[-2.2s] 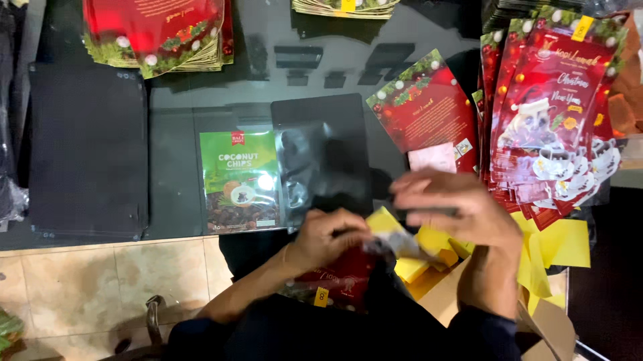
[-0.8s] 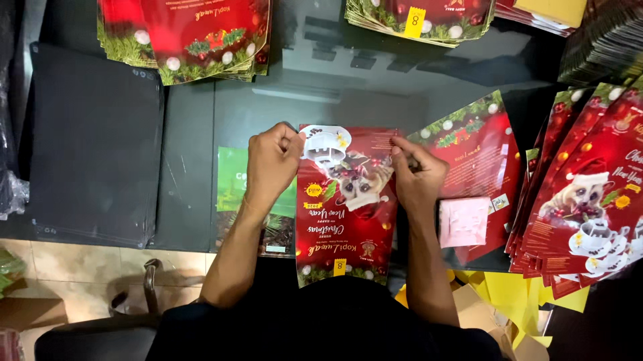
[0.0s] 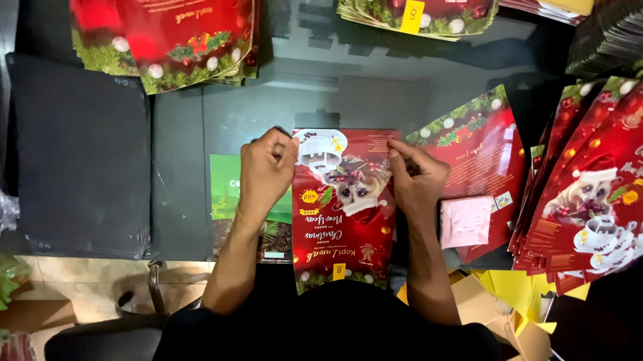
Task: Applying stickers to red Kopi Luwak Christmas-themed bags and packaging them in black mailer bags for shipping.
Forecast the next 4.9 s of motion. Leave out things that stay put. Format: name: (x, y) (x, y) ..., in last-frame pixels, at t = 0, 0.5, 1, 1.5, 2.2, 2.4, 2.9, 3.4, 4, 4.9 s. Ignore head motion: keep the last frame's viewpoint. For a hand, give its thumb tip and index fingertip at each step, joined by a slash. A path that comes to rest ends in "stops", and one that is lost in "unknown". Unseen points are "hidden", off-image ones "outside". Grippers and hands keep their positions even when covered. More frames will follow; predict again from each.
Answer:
red Kopi Luwak front sticker with civet picture: (344, 209) (345, 210) (343, 213) (373, 221) (366, 216) (363, 216) (353, 222) (336, 225) (332, 220) (350, 166)
pink smoothing pad: (466, 222) (466, 222) (466, 222) (466, 222) (466, 222) (466, 222) (466, 222) (466, 222) (466, 222) (364, 235)
yellow sticker backing sheet: hidden hidden hidden (348, 174) (344, 168) (347, 168) (481, 260) (570, 322) (548, 290) (548, 290)
left hand: (294, 141)/(294, 156) (294, 144)/(294, 158) (301, 143)/(293, 155) (296, 259)/(295, 257) (302, 234)/(307, 178) (297, 260)/(307, 176) (336, 238)/(321, 183) (332, 221)/(307, 176) (296, 209)/(285, 171) (366, 266)/(372, 258)
right hand: (391, 150)/(391, 139) (392, 150)/(391, 139) (388, 153)/(383, 143) (288, 230)/(304, 169) (304, 268)/(329, 220) (406, 250)/(436, 245) (365, 223)/(369, 211) (604, 359)/outside (364, 222)/(395, 191) (369, 240)/(362, 227)

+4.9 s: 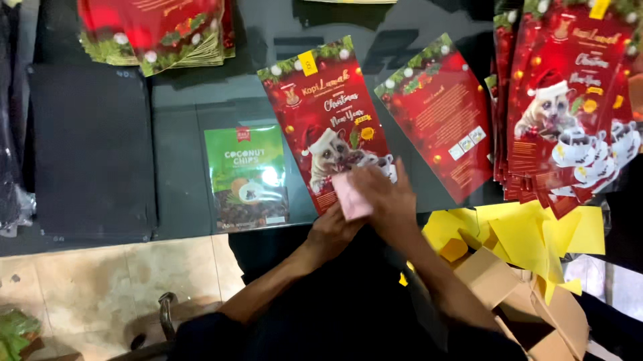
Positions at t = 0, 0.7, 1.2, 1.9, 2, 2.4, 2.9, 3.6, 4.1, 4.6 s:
pink smoothing pad: (356, 194) (361, 149) (346, 209) (323, 181) (295, 122) (325, 226) (309, 164) (348, 204) (321, 82) (390, 218)
left hand: (362, 220)/(366, 210) (365, 211)/(371, 200) (360, 211)/(363, 206) (366, 214)/(365, 204) (365, 213)/(367, 202) (365, 215)/(364, 209) (364, 212)/(369, 199) (361, 214)/(360, 205) (340, 203)/(341, 150) (336, 179)/(308, 102)
right hand: (359, 192)/(349, 178) (368, 136)/(357, 130) (345, 199)/(334, 186) (338, 155)/(317, 153) (304, 126)/(291, 114) (328, 215)/(316, 204) (309, 158)/(305, 149) (354, 197)/(345, 184) (349, 81)/(315, 74) (405, 213)/(379, 206)

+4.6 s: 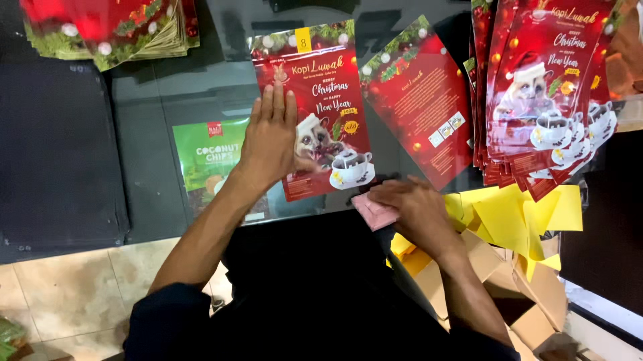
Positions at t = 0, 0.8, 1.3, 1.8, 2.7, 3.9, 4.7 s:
red Kopi Luwak front sticker with civet picture: (315, 110) (308, 154) (304, 153) (285, 165) (287, 156) hidden hidden
black pouch bag: hidden hidden hidden hidden hidden (311, 150) (299, 147)
pink smoothing pad: (377, 210) (381, 194) (349, 166) (355, 127) (359, 135) (441, 143) (441, 143)
left hand: (322, 171)/(289, 91) (343, 171)/(338, 132) (339, 184)/(297, 123) (331, 186)/(306, 119) (356, 174)/(335, 104) (300, 125)/(299, 115) (84, 58)/(98, 60)
right hand: (392, 205)/(366, 199) (375, 207)/(363, 192) (356, 157)/(351, 147) (361, 141)/(347, 118) (358, 124)/(366, 136) (339, 188)/(338, 152) (363, 177)/(366, 141)

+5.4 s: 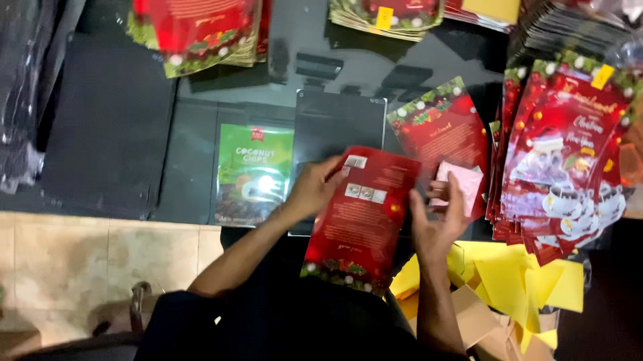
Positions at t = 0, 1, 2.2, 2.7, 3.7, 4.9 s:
red Kopi Luwak back sticker with barcode: (360, 219) (357, 250) (339, 170) (338, 164) (340, 171) (370, 171)
yellow sticker backing sheet: hidden (375, 196) hidden hidden hidden (349, 120)
left hand: (353, 177)/(358, 160) (362, 203)/(365, 198) (300, 104)/(298, 115) (297, 104)/(297, 115) (300, 107)/(290, 117) (308, 157)/(318, 137)
right hand: (402, 195)/(440, 177) (398, 201)/(402, 174) (382, 119)/(390, 99) (381, 115)/(380, 107) (382, 119)/(377, 111) (288, 181)/(315, 137)

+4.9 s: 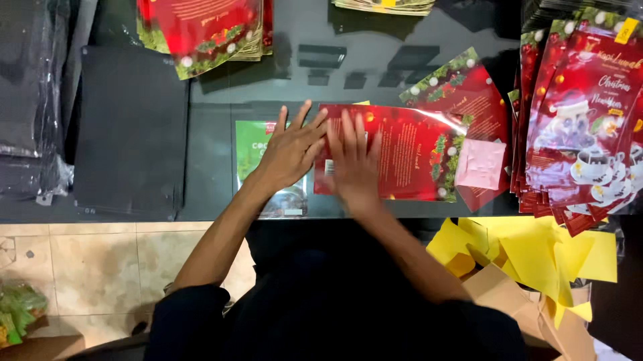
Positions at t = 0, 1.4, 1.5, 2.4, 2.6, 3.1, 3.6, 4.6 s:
red Kopi Luwak back sticker with barcode: (388, 152) (377, 167) (377, 163) (342, 127) (351, 121) (344, 123) (350, 124) (353, 122)
pink smoothing pad: (480, 163) (480, 163) (480, 163) (425, 221) (381, 201) (360, 137) (335, 96) (359, 228)
yellow sticker backing sheet: (362, 103) (619, 288) (543, 250) stops
left hand: (324, 144)/(332, 123) (392, 183)/(394, 150) (399, 186)/(407, 156) (364, 226)/(368, 201) (378, 216)/(381, 203) (379, 214)/(386, 202) (377, 217)/(389, 202) (314, 131)/(327, 115)
right hand: (306, 170)/(329, 123) (459, 230)/(486, 212) (380, 176)/(418, 132) (423, 228)/(417, 196) (375, 206)/(367, 184) (365, 130)/(357, 122) (348, 105)/(338, 102) (359, 214)/(351, 207)

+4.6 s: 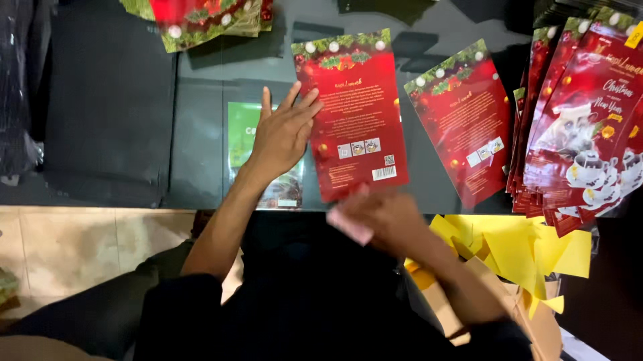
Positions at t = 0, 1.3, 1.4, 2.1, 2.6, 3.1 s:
red Kopi Luwak back sticker with barcode: (351, 115) (345, 114) (337, 129) (315, 150) (302, 152) (304, 153)
pink smoothing pad: (351, 225) (385, 117) (399, 164) (339, 151) (390, 164) (364, 86)
left hand: (309, 122)/(324, 105) (389, 179)/(387, 139) (363, 192)/(365, 168) (335, 190)/(305, 124) (364, 180)/(358, 111) (363, 183)/(361, 112)
right hand: (352, 212)/(344, 204) (394, 116)/(389, 109) (408, 160)/(405, 156) (344, 146)/(337, 136) (381, 170)/(370, 157) (373, 94)/(368, 95)

